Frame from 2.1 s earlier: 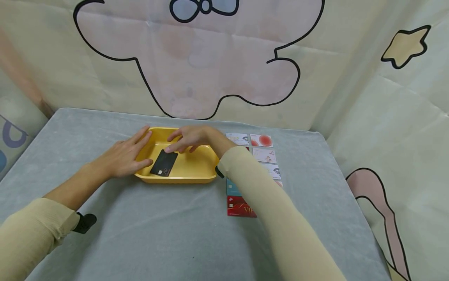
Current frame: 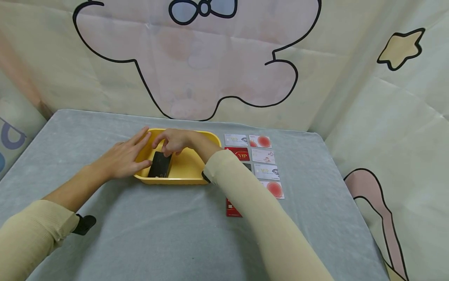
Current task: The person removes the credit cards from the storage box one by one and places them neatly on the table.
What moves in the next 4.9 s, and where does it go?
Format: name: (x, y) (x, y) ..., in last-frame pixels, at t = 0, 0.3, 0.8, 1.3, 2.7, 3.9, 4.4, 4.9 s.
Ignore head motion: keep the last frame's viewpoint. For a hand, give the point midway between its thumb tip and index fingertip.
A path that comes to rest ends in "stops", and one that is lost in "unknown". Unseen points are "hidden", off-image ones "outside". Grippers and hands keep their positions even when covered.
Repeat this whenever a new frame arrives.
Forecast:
black VIP credit card: (160, 165) (159, 165) (161, 165) (165, 164) (206, 159) (242, 178) (256, 194) (267, 202)
right hand: (160, 153) (160, 153) (162, 155) (170, 156) (219, 151) (257, 171) (270, 188) (282, 196)

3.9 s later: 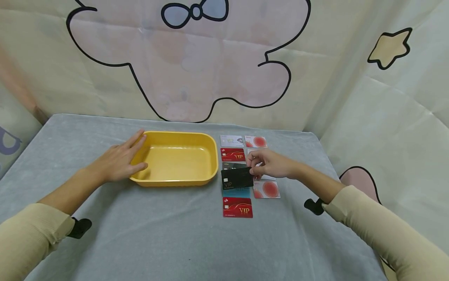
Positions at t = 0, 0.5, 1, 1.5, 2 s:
black VIP credit card: (237, 178) (251, 194) (262, 201) (270, 205) (271, 208)
right hand: (252, 171) (265, 187) (277, 195) (283, 200) (286, 204)

